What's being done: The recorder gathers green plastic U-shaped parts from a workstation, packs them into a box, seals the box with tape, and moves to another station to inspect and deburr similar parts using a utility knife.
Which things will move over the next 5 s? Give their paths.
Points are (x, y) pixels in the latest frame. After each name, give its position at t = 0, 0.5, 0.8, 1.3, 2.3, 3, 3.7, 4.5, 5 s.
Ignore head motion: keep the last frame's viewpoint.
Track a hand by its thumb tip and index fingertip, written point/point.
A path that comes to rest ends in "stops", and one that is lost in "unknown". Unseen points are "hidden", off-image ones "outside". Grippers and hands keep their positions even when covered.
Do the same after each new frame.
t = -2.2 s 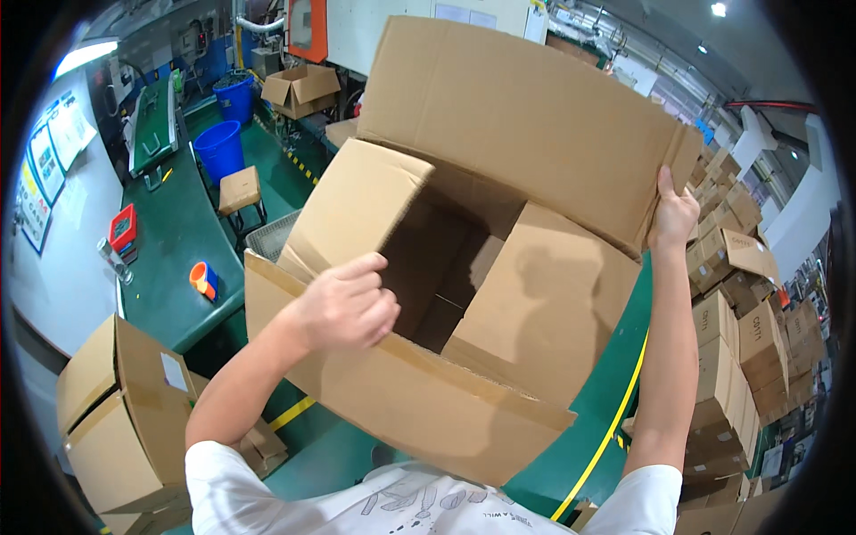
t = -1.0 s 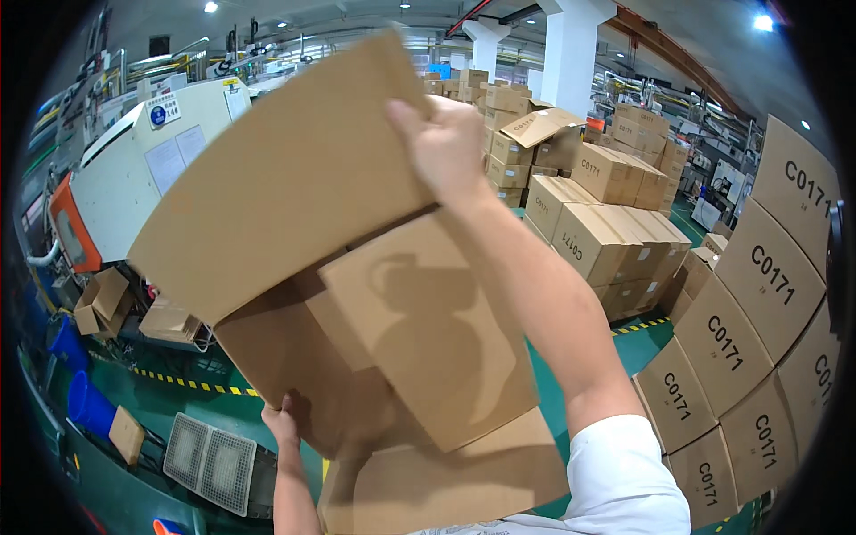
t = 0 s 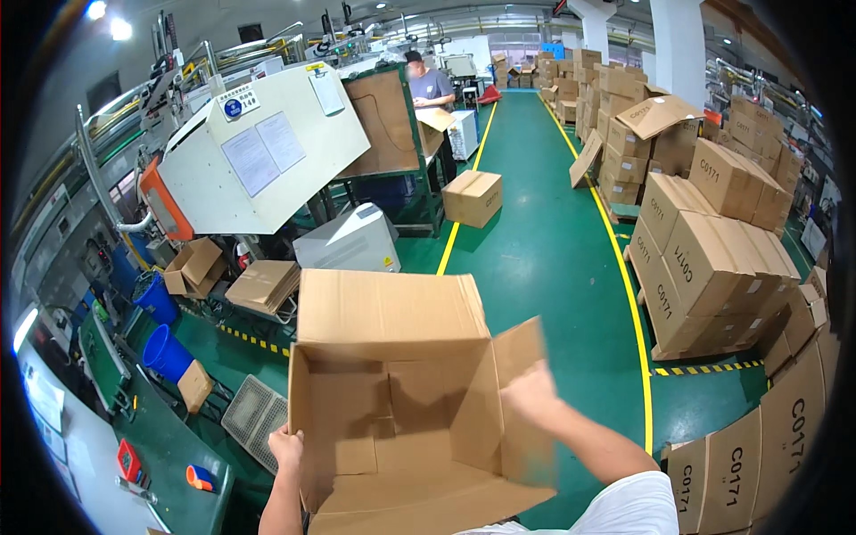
large open cardboard box: (401, 408) (380, 374) (371, 357) (422, 440) (292, 366) (254, 394) (250, 413) (258, 415) (259, 413)
left hand: (299, 430)/(297, 421) (276, 404)/(273, 399) (285, 422)/(283, 421) (330, 465)/(314, 449) (269, 401)/(250, 402) (261, 441)/(250, 448) (359, 404)/(361, 413) (337, 383)/(341, 387) (283, 358)/(285, 370)
right hand: (509, 399)/(521, 390) (481, 343)/(482, 334) (494, 342)/(495, 335) (521, 396)/(515, 392) (383, 320)/(378, 318) (274, 338)/(275, 338) (265, 367)/(265, 366) (276, 305)/(279, 291) (285, 305)/(287, 305)

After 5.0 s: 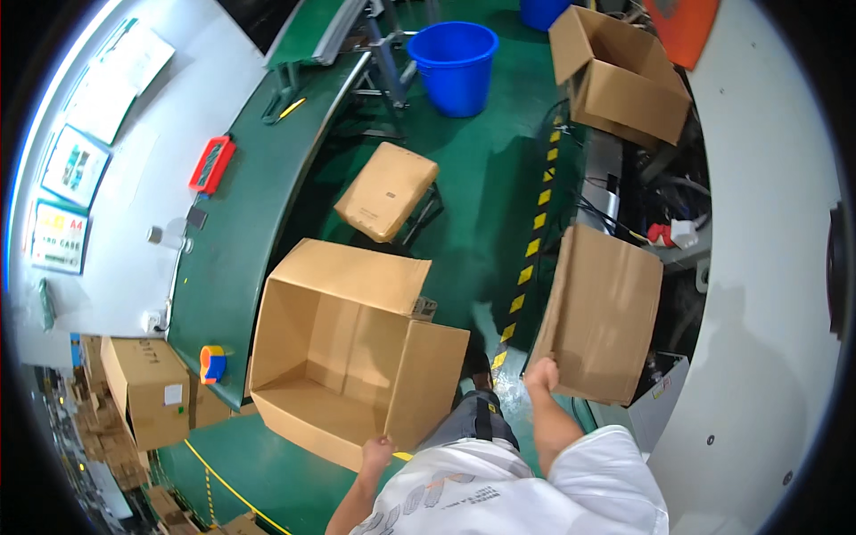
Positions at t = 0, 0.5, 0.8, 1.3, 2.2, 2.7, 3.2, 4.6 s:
large open cardboard box: (350, 350) (345, 349) (341, 349) (321, 397) (341, 354) (342, 352) (343, 344) (332, 335)
flat cardboard sheet: (602, 314) (416, 227) (292, 324) (286, 330) (348, 348) (349, 346) (342, 338) (342, 338)
left hand: (393, 444)/(383, 436) (399, 433)/(400, 431) (390, 425)/(391, 424) (390, 421)/(387, 412) (397, 442)/(395, 432) (396, 449)/(392, 436) (381, 394)/(379, 389) (393, 306)/(389, 310)
right hand: (544, 364)/(547, 363) (501, 352)/(493, 328) (388, 390)/(376, 368) (372, 342)/(357, 317) (391, 317)/(384, 310) (401, 366)/(398, 365) (526, 347)/(522, 337) (524, 157)/(519, 157)

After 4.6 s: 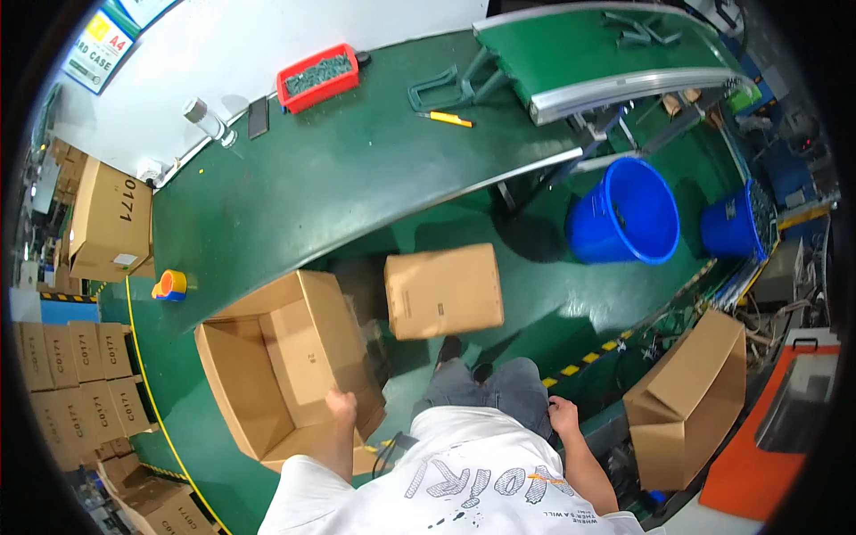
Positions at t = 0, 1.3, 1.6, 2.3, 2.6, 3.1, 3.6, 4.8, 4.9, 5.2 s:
large open cardboard box: (284, 368) (253, 312) stops
green U-shaped plastic part: (437, 91) (437, 91) (437, 91) (437, 91) (437, 91) (437, 91) (427, 76) (353, 125) stops
left hand: (348, 394)/(343, 391) (462, 347)/(460, 345) (400, 271)/(399, 268) (338, 202)/(343, 197) (348, 192)/(356, 190) (367, 156)/(374, 155) (370, 154)/(375, 152) (341, 144)/(353, 143) stops
right hand: (551, 406)/(550, 397) (562, 219)/(555, 216) (531, 189)/(521, 188) (444, 236)/(448, 231) (438, 230)/(442, 224) (438, 194)/(438, 190) (412, 93)/(420, 69) (377, 122)/(379, 116) (376, 123)/(379, 115) (372, 131)/(381, 113)

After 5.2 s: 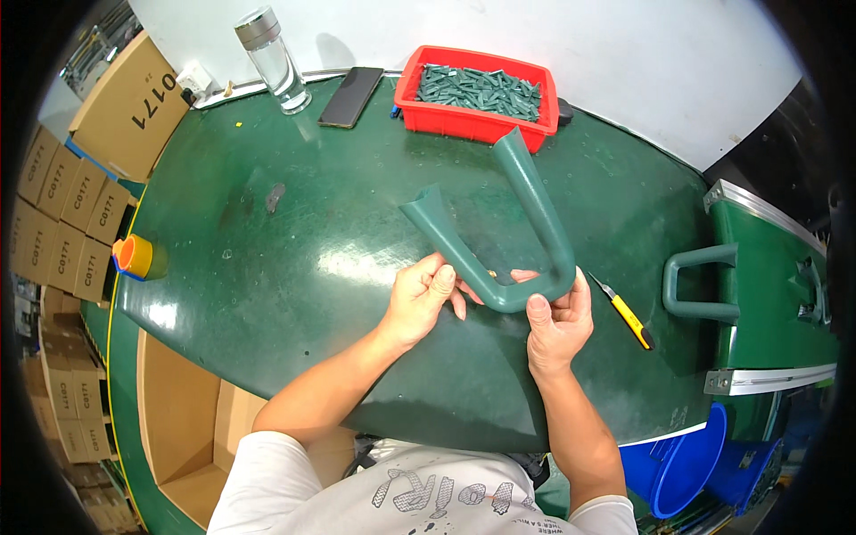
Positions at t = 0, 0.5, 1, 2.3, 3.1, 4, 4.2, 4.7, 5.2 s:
green U-shaped plastic part: (500, 243) (498, 244) (498, 243) (733, 479) hidden hidden hidden hidden hidden
green U-shaped plastic part: (695, 282) (695, 282) (695, 282) (695, 282) (658, 241) (507, 274) (506, 281) (503, 281) (498, 282)
left hand: (452, 267)/(474, 260) (448, 263)/(472, 258) (451, 261)/(472, 265) (448, 289)/(452, 273) (465, 293)/(477, 277) (459, 299)/(469, 283) (469, 319)/(478, 290) (470, 323)/(479, 291) (465, 329)/(476, 297)
right hand: (530, 295)/(557, 255) (525, 294)/(554, 254) (535, 280)/(553, 250) (707, 487)/(699, 489) (647, 267)/(654, 261) (556, 275)/(537, 248) (561, 273)/(534, 246) (559, 272)/(532, 248) (555, 272)/(525, 250)

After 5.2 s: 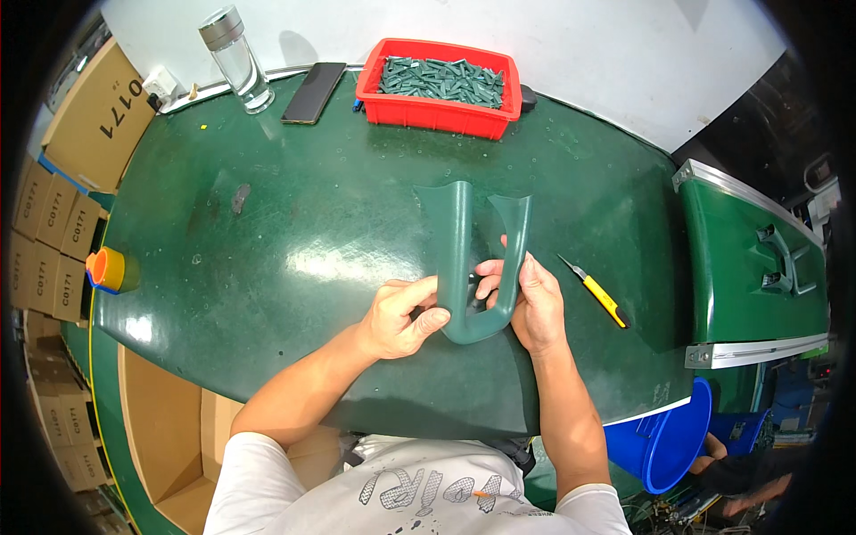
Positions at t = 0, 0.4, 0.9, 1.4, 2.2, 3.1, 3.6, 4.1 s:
green U-shaped plastic part: (477, 267) (484, 259) (453, 256) (388, 289) (395, 296) (431, 311) (377, 251) (357, 260)
yellow utility knife: (599, 296) (599, 296) (599, 296) (599, 296) (599, 296) (599, 296) (599, 296) (581, 288)
left hand: (448, 314)/(456, 284) (436, 291)/(446, 270) (430, 265)/(423, 244) (407, 269)/(418, 247) (430, 289)/(419, 261) (442, 292)/(444, 278) (411, 244)/(420, 225) (385, 223)/(411, 216)
right hand: (533, 256)/(502, 237) (538, 260)/(508, 241) (473, 314)/(478, 279) (441, 301)/(430, 271) (431, 293)/(418, 280) (457, 316)/(461, 312) (565, 200)/(578, 177) (575, 294)/(582, 284)

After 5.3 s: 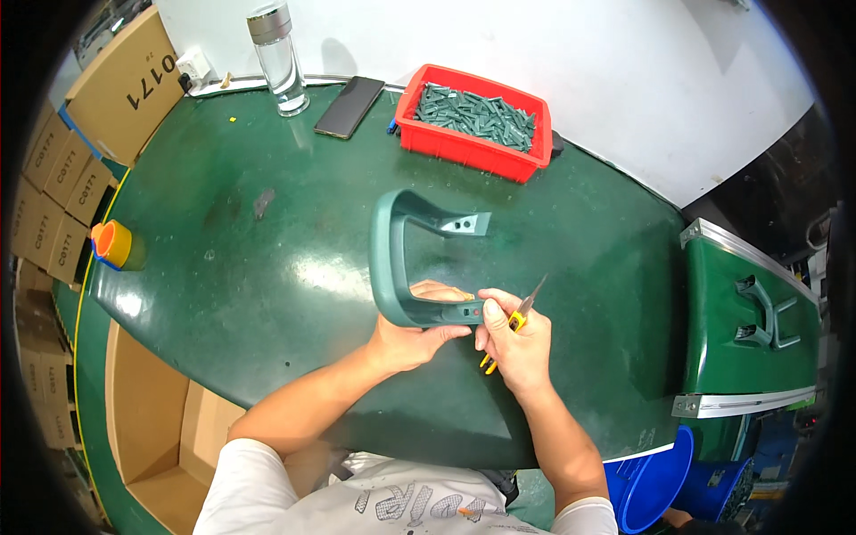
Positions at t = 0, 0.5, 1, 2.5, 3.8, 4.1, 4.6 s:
green U-shaped plastic part: (417, 261) (429, 243) (434, 248) (398, 263) (419, 274) (415, 270) (404, 262)
yellow utility knife: (514, 325) (505, 323) (500, 322) (507, 339) (506, 351) (498, 362) (517, 333)
left hand: (465, 327)/(461, 301) (457, 312)/(449, 292) (452, 313)/(453, 299) (446, 340)/(444, 307) (456, 352)/(457, 321) (453, 348)/(452, 313) (453, 330)/(445, 300)
right hand: (486, 305)/(478, 298) (495, 325)/(507, 315) (493, 322)/(504, 317) (495, 339)/(502, 337) (495, 350)/(498, 357) (489, 360)/(493, 367) (501, 339)/(507, 324)

